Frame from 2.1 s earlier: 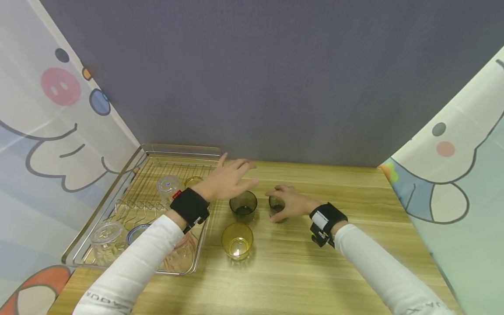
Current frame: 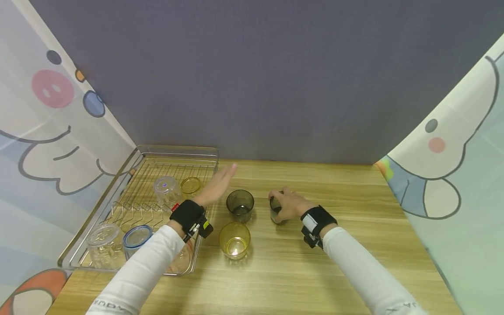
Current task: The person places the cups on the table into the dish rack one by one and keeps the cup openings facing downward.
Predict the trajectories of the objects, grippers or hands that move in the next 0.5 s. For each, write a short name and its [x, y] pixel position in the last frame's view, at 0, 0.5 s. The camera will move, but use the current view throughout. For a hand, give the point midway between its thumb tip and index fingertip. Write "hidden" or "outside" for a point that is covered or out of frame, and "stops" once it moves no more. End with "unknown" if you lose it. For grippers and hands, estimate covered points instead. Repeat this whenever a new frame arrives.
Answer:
left hand: [233, 165] [215, 155]

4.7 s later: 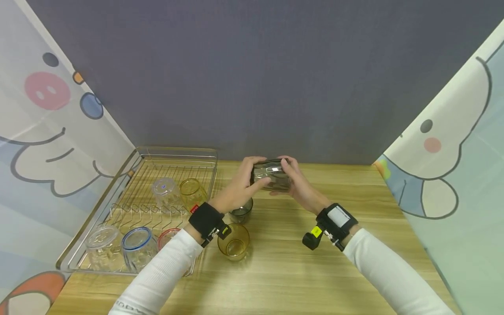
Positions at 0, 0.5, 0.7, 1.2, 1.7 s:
tall dark gray glass cup: [271, 174] [267, 176] [265, 177] [250, 174] [236, 174]
left hand: [268, 169] [257, 162] [256, 164] [239, 160] [224, 160]
right hand: [281, 160] [275, 158] [275, 160] [294, 156] [311, 156]

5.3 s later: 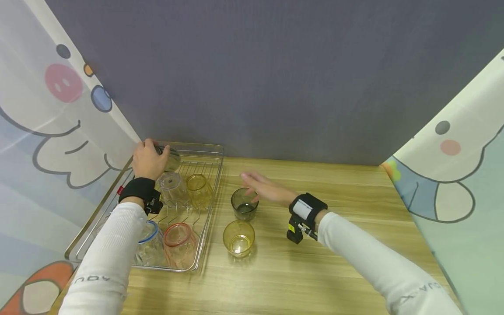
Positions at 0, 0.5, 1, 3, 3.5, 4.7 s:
tall dark gray glass cup: [165, 158] [160, 165] [155, 171] [150, 187] stops
left hand: [155, 145] [153, 155] [153, 163] unknown
right hand: [240, 176] [235, 182] [232, 186] [242, 192] [262, 186] [315, 177]

